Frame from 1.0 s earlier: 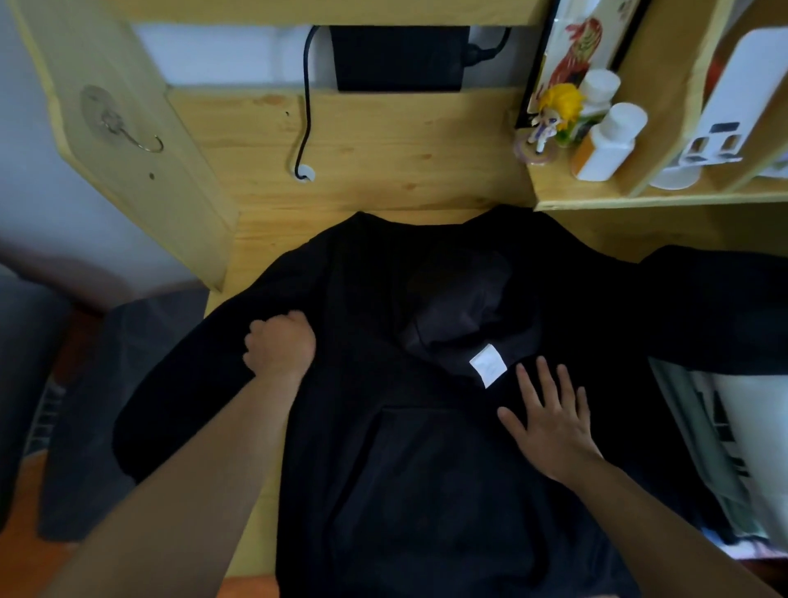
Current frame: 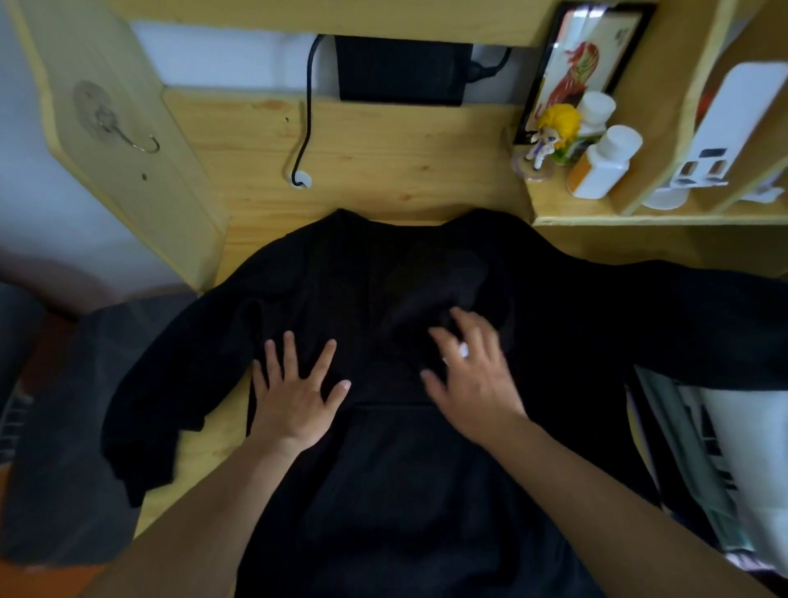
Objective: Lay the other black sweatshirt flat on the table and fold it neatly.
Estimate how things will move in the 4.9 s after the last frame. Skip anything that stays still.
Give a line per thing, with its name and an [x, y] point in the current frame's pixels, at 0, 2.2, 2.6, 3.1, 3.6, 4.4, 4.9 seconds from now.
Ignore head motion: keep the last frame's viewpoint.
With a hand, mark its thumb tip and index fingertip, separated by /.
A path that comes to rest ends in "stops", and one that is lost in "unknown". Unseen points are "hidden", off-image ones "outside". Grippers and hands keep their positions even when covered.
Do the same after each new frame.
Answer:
black hooded sweatshirt: [425, 395] [463, 439] [461, 433] [459, 447] [448, 430] [401, 400] [409, 428]
left hand: [345, 379]/[326, 337] outside outside [218, 571]/[215, 581] [361, 481]/[350, 437] [331, 434]/[323, 365] [400, 358]/[360, 322]
right hand: [426, 370]/[436, 326] outside outside outside/[700, 594] [504, 486]/[514, 433] [402, 314]/[444, 255] [490, 322]/[473, 329]

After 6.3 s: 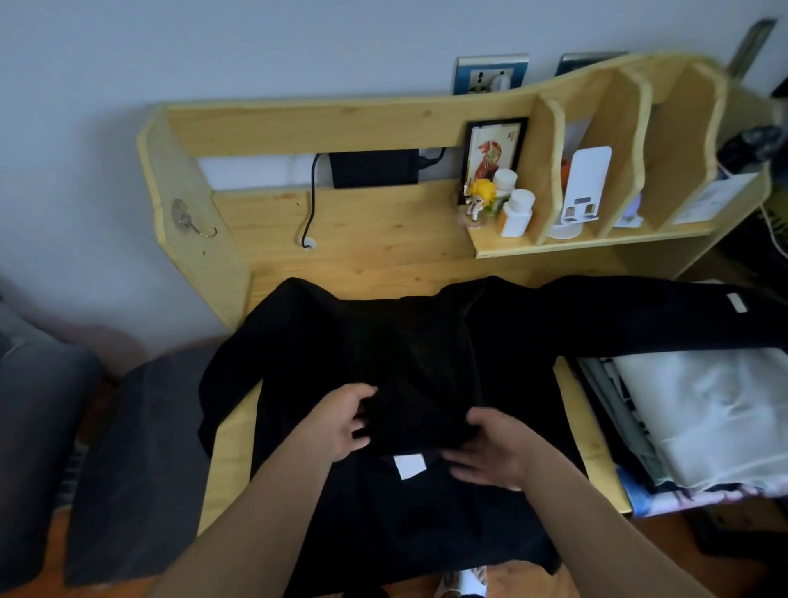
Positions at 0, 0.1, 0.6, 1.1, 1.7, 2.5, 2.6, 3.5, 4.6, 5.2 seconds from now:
black hooded sweatshirt: [409, 432] [408, 431] [416, 425] [424, 414] [426, 405] [427, 403] [424, 403] [422, 403] [419, 401] [419, 390]
left hand: [376, 394]/[378, 393] [367, 404]/[368, 409] [390, 327]/[385, 304] [428, 327]/[394, 244] [364, 224]/[370, 217] [351, 218]/[351, 220] [366, 254]/[368, 234] [369, 265]/[382, 251] [346, 275]/[348, 252] [326, 271]/[338, 240]
right hand: [461, 425]/[451, 427] [483, 429]/[479, 432] [455, 301]/[431, 323] [449, 256]/[436, 221] [499, 220]/[482, 200] [456, 233]/[447, 205] [494, 206]/[493, 188] [467, 275]/[472, 271] [451, 265]/[451, 267] [481, 271]/[467, 243]

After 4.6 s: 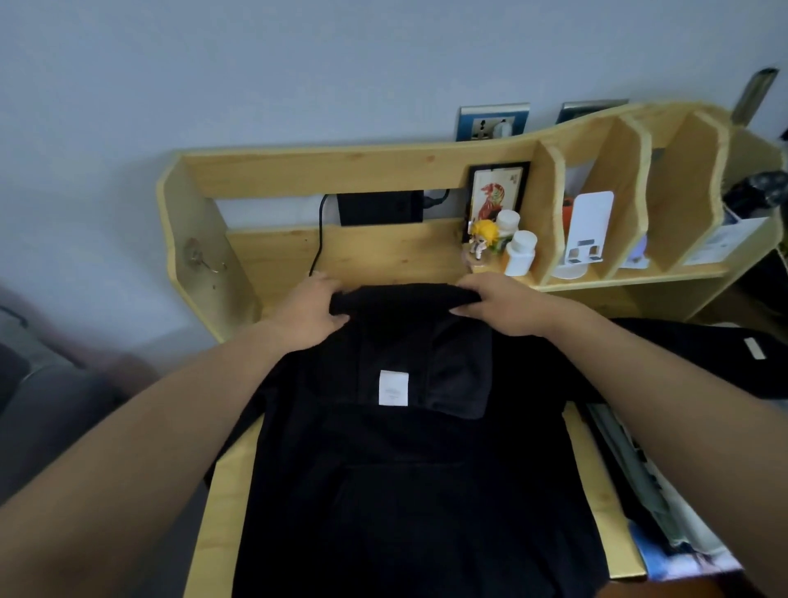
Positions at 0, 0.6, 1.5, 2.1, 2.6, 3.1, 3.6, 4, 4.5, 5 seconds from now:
black hooded sweatshirt: [412, 450] [413, 437] [415, 474] [410, 443] [408, 440] stops
left hand: [346, 315]/[349, 291] [327, 310]/[340, 280] [340, 389]/[344, 390] [342, 366]/[334, 356] [348, 363]/[355, 355] [338, 333]/[343, 350] [369, 339]/[357, 311] [375, 351]/[367, 329] [364, 468]/[347, 438] [221, 491]/[220, 486]
right hand: [450, 309]/[450, 310] [482, 313]/[468, 285] [465, 382]/[455, 393] [476, 366]/[483, 359] [474, 350]/[463, 348] [477, 332]/[488, 333] [442, 346]/[452, 318] [413, 366]/[428, 339] [415, 378]/[424, 350] [378, 471]/[393, 429]

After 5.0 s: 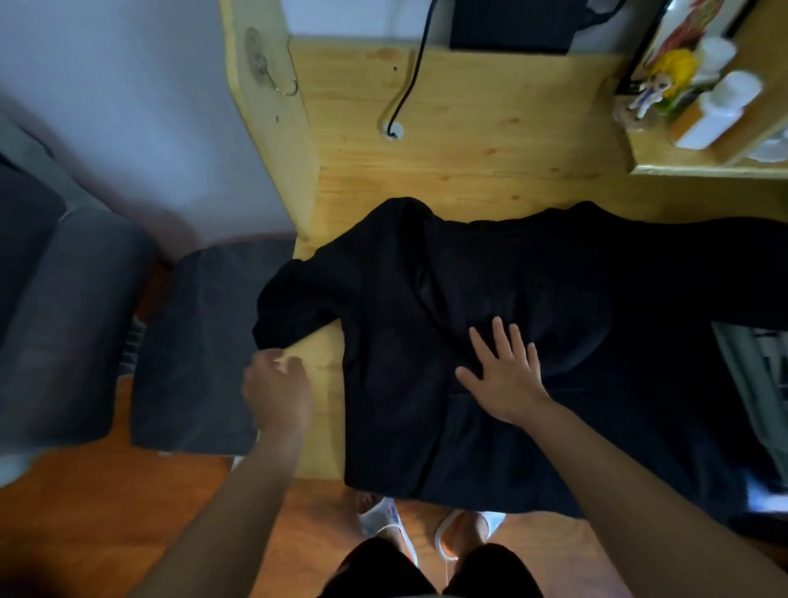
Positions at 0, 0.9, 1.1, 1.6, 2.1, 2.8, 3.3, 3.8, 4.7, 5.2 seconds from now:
black hooded sweatshirt: [517, 358] [509, 366] [510, 380] [518, 362] [519, 363] [512, 364] [528, 350] [526, 349] [513, 367] [498, 357]
left hand: [290, 362]/[287, 356] [148, 359]/[115, 334] [187, 299]/[176, 258] [362, 372]/[353, 321] [375, 330]/[364, 325] [375, 320]/[368, 336] [383, 333]/[385, 331] [352, 322]/[350, 329] [358, 336]/[363, 333] [338, 330]/[338, 318]
right hand: [460, 366]/[476, 325] [473, 379]/[482, 327] [483, 346]/[489, 321] [564, 400]/[568, 406] [746, 240]/[717, 239] [619, 361]/[634, 371] [628, 346]/[643, 361] outside [593, 408]/[627, 378] [582, 417]/[584, 432]

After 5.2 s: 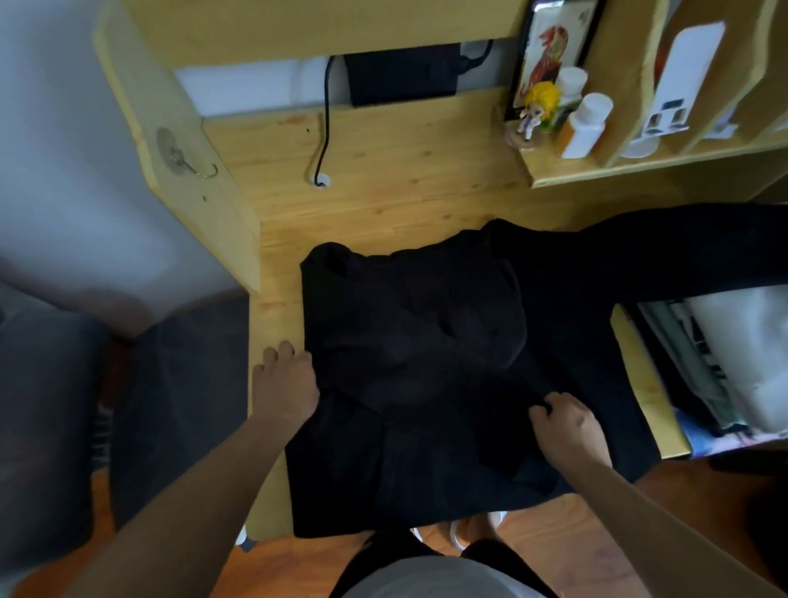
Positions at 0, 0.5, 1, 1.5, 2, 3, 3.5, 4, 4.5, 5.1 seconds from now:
black hooded sweatshirt: [458, 370] [450, 374] [449, 374] [445, 368] [450, 371] [435, 363] [478, 367] [432, 361] [426, 361] [428, 371]
left hand: [305, 379]/[303, 368] [310, 271]/[309, 281] [348, 339]/[326, 312] [287, 322]/[292, 340] [341, 328]/[327, 301] [447, 404]/[449, 364] [500, 379]/[491, 362] [392, 429]/[382, 439] [404, 436]/[390, 439] [419, 442]/[412, 437]
right hand: [541, 409]/[545, 423] [521, 380]/[521, 381] [518, 371]/[521, 378] [513, 341]/[498, 349] [501, 386]/[509, 358] [759, 341]/[751, 331] outside [532, 439]/[511, 400] [583, 328]/[576, 327] [552, 282]/[549, 252]

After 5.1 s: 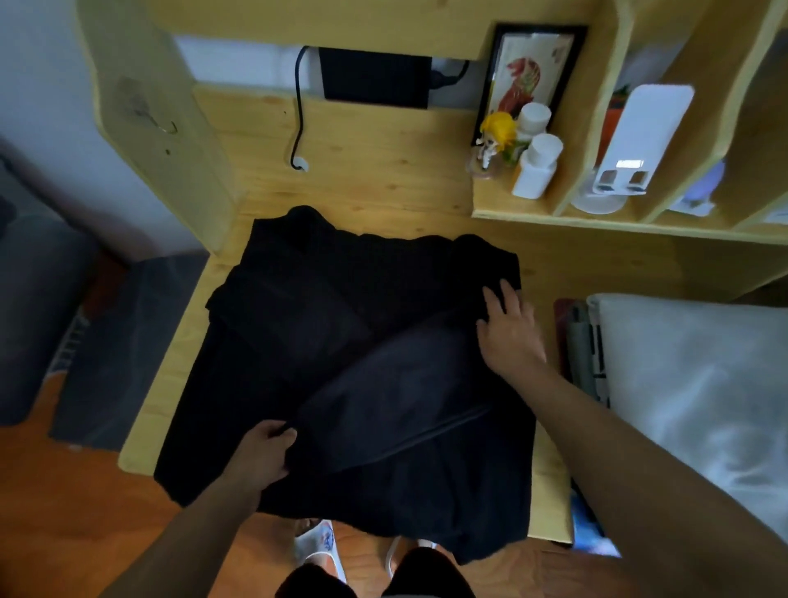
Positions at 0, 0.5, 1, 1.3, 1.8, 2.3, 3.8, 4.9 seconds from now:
black hooded sweatshirt: [367, 376] [365, 377] [362, 377] [368, 382] [364, 360] [370, 364] [364, 353] [373, 349]
left hand: [293, 433]/[293, 427] [287, 429]/[291, 430] [296, 438]/[265, 411] [314, 437]/[287, 408] [287, 341]/[294, 307] [269, 427]/[268, 387] [154, 503]/[124, 469] [138, 493]/[144, 485]
right hand: [480, 320]/[490, 289] [511, 296]/[524, 268] [481, 315]/[489, 284] [453, 363]/[468, 326] [429, 447]/[467, 417] [360, 454]/[388, 425] [455, 501]/[457, 503] [354, 490]/[356, 445]

